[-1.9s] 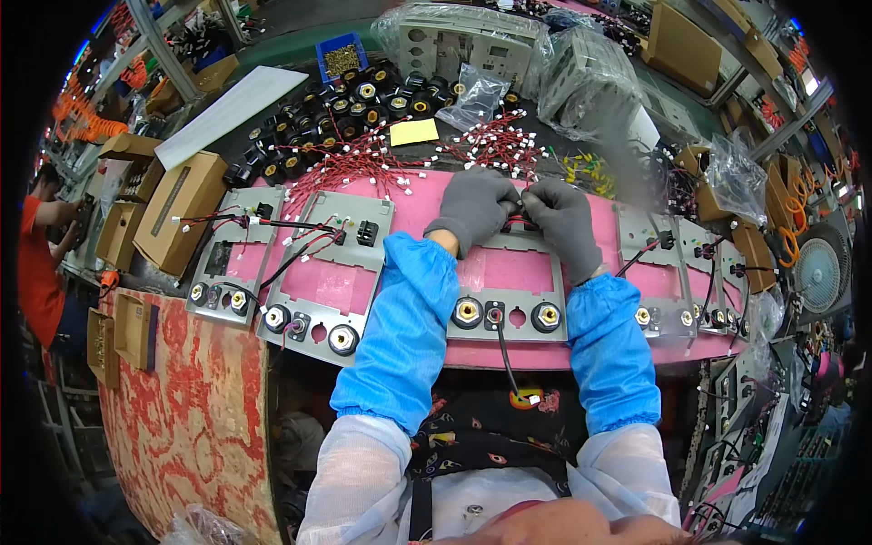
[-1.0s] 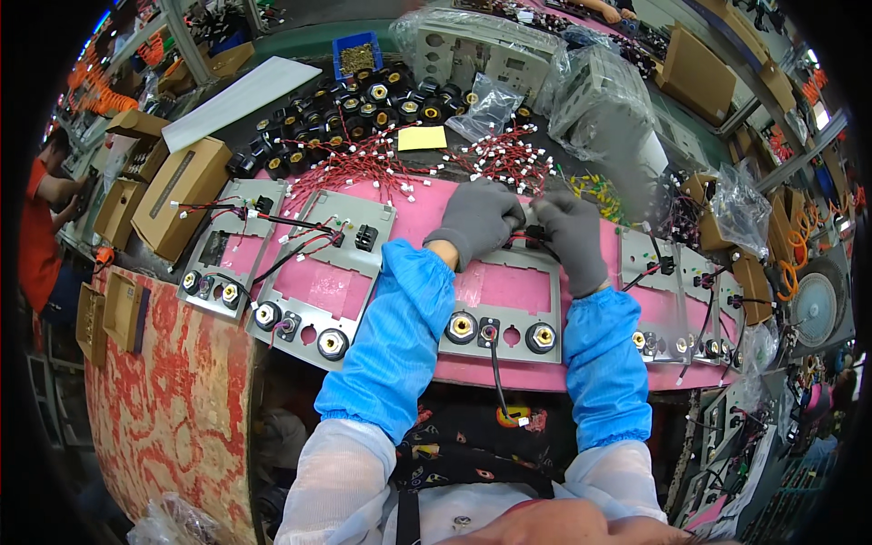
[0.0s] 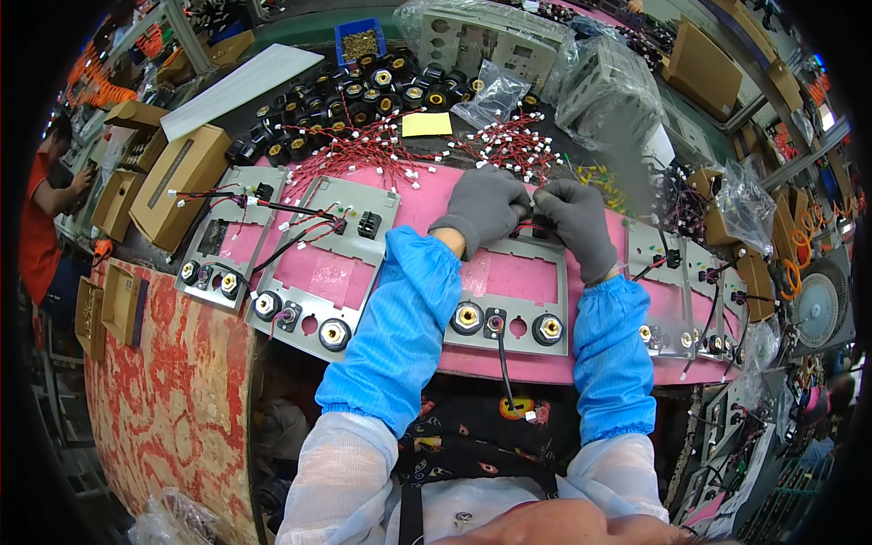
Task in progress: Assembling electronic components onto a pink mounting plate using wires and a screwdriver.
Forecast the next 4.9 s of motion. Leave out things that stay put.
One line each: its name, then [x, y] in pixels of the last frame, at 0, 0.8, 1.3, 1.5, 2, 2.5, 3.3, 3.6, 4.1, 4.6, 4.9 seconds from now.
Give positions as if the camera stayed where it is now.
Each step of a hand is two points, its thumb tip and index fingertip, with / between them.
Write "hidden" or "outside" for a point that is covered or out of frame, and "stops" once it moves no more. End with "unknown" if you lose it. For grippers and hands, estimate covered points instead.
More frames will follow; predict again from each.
short red wire with white connector: [534, 198] hidden hidden hidden [535, 205] [533, 198] [534, 196] [532, 196] [540, 192] [539, 227] [549, 226]
left hand: [523, 212]/[521, 206] [504, 205]/[502, 198] [504, 207]/[508, 197] [511, 208]/[508, 200] [524, 210]/[519, 204] [525, 211]/[521, 204] [521, 212]/[522, 203] [518, 215]/[520, 204] [521, 213]/[524, 204] [522, 215]/[524, 205] [523, 207]/[522, 199]
right hand: [539, 196]/[535, 202] [519, 199]/[525, 198] [522, 199]/[523, 198] [523, 197]/[530, 206] [537, 202]/[536, 204] [536, 199]/[536, 205] [537, 210]/[539, 209] [530, 216]/[533, 211] [541, 194]/[542, 197] [549, 233]/[536, 223] [548, 228]/[536, 220]

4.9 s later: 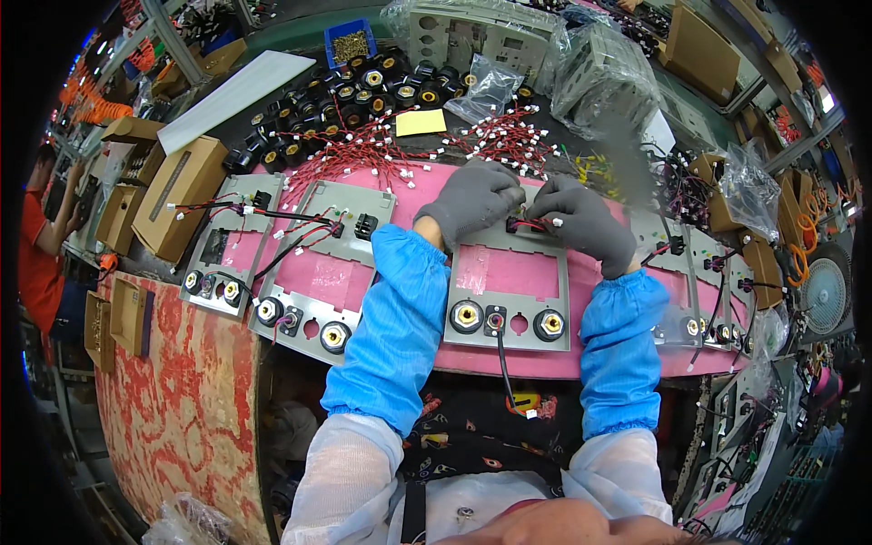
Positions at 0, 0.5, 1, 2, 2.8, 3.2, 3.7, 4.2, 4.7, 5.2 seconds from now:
short red wire with white connector: [545, 219] [522, 194] [530, 203] [523, 198] stops
long red wire with white connector: hidden hidden hidden hidden [349, 134] [409, 107] [475, 122] [510, 142] [544, 153] [544, 152]
left hand: [518, 202]/[517, 193] [512, 192]/[512, 191] [514, 190]/[510, 190] [385, 129]/[371, 115] [331, 119]/[320, 103] [375, 91]/[355, 63] [463, 109]/[449, 72] [501, 144]/[494, 117] [507, 211]/[511, 196] [507, 213]/[507, 199]
right hand: [545, 221]/[532, 214] [532, 199]/[534, 200] [527, 209]/[531, 206] [525, 208]/[521, 205] [523, 203]/[515, 195] [525, 203]/[513, 194] [545, 161]/[537, 149] [531, 160]/[522, 160] [534, 164]/[529, 170] [532, 168]/[527, 174]

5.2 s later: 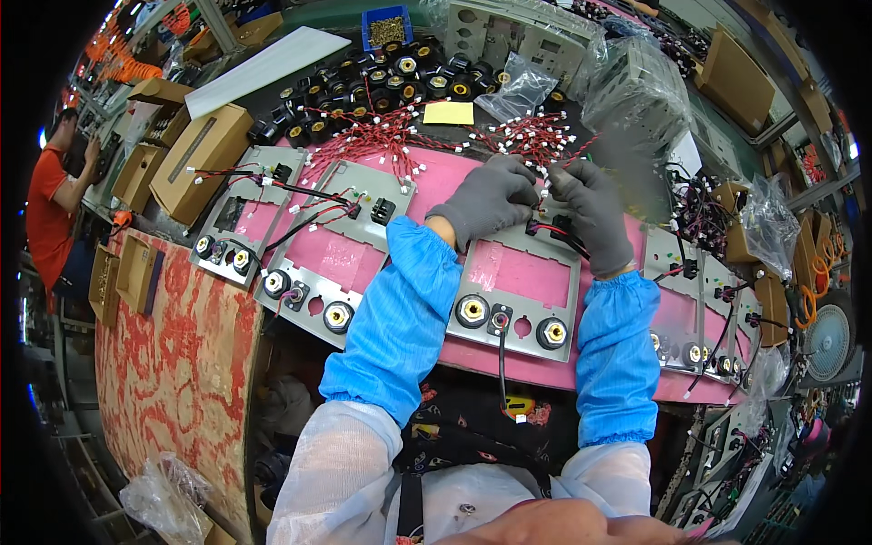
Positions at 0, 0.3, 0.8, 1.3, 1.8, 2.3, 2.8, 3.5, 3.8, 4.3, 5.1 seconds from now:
long red wire with white connector: [570, 158] [568, 160] [549, 176] [549, 178] [550, 178] [547, 177] [540, 175] [500, 166] stops
left hand: [526, 214]/[527, 201] [526, 214]/[528, 202] [528, 211]/[534, 202] [531, 211]/[535, 202] [535, 205]/[539, 205] [536, 205]/[536, 200] [530, 207]/[532, 198] [496, 194]/[507, 184] [495, 192]/[498, 183] [501, 196]/[497, 186] [511, 197]/[503, 187]
right hand: [556, 173]/[549, 178] [553, 177]/[549, 176] [552, 176]/[549, 175] [551, 175]/[549, 177] [548, 179]/[552, 184] [547, 183]/[553, 185] [541, 192]/[546, 188] [508, 182]/[518, 176] stops

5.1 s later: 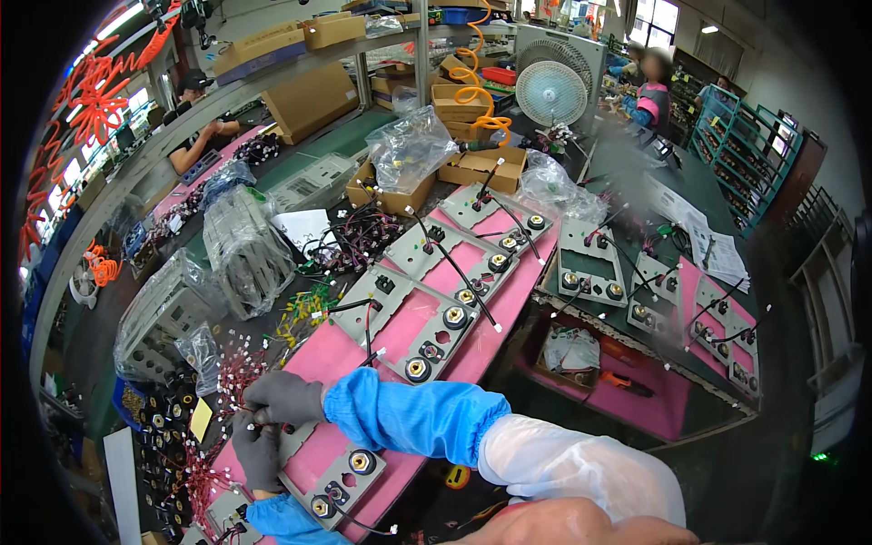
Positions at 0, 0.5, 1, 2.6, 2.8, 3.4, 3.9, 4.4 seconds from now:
long red wire with white connector: [247, 410] [246, 409] [244, 410] [246, 409] [245, 410] [254, 398] [263, 387] [265, 385]
left hand: [271, 420]/[265, 419] [270, 425]/[265, 420] [269, 427]/[264, 418] [269, 430]/[265, 423] [269, 430]/[264, 425] [277, 414]/[266, 399] [282, 414]/[275, 408] [283, 410]/[279, 406]

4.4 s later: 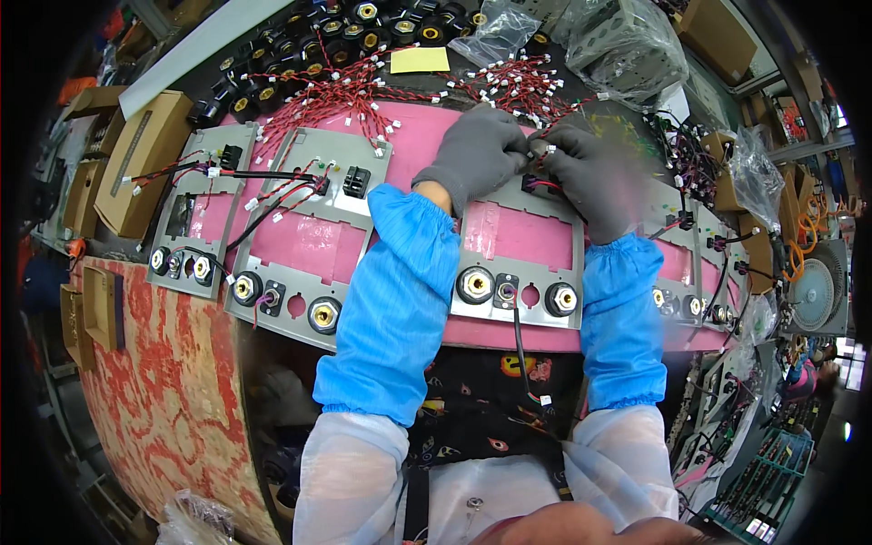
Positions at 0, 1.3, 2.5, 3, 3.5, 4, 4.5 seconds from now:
long red wire with white connector: [548, 128] hidden [536, 189] [545, 189] [534, 177] [522, 197] [527, 187]
left hand: [518, 159]/[517, 150] [502, 156]/[509, 130] [510, 171]/[524, 148] [514, 166]/[520, 154] [512, 164]/[521, 152] [521, 143]/[509, 141] [514, 148]/[514, 140]
right hand: [538, 149]/[535, 146] [506, 156]/[505, 125] [533, 151]/[534, 146] [544, 169]/[547, 166] [539, 163]/[544, 158] [536, 161]/[537, 161] [532, 161]/[529, 157]

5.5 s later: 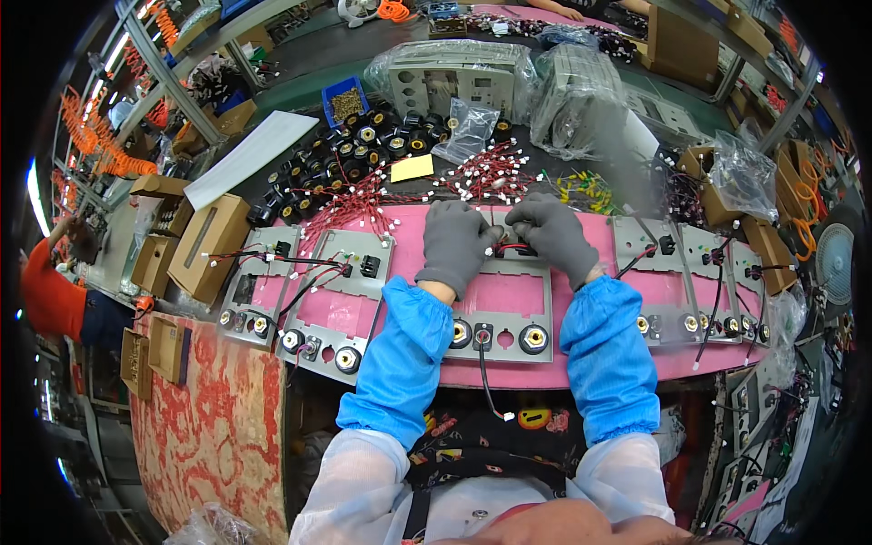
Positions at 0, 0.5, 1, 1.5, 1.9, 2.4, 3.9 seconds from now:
gray metal panel with sockets and cables: [497, 289] [497, 289] [497, 289] [497, 289] [497, 289] [489, 285] [446, 309]
long red wire with white connector: [493, 225] [486, 231] [467, 220] [463, 228] [467, 224] [457, 227] hidden
left hand: [500, 231]/[482, 231] [488, 234]/[479, 230] [476, 225]/[466, 223] [474, 236]/[469, 227] [475, 231]/[472, 224] [458, 225]/[459, 213] [470, 254]/[480, 221]
right hand: [517, 227]/[513, 221] [508, 240]/[501, 232] [490, 234]/[489, 229] [486, 240]/[486, 233] [493, 235]/[488, 235] [534, 262]/[536, 248] [655, 332]/[644, 303]

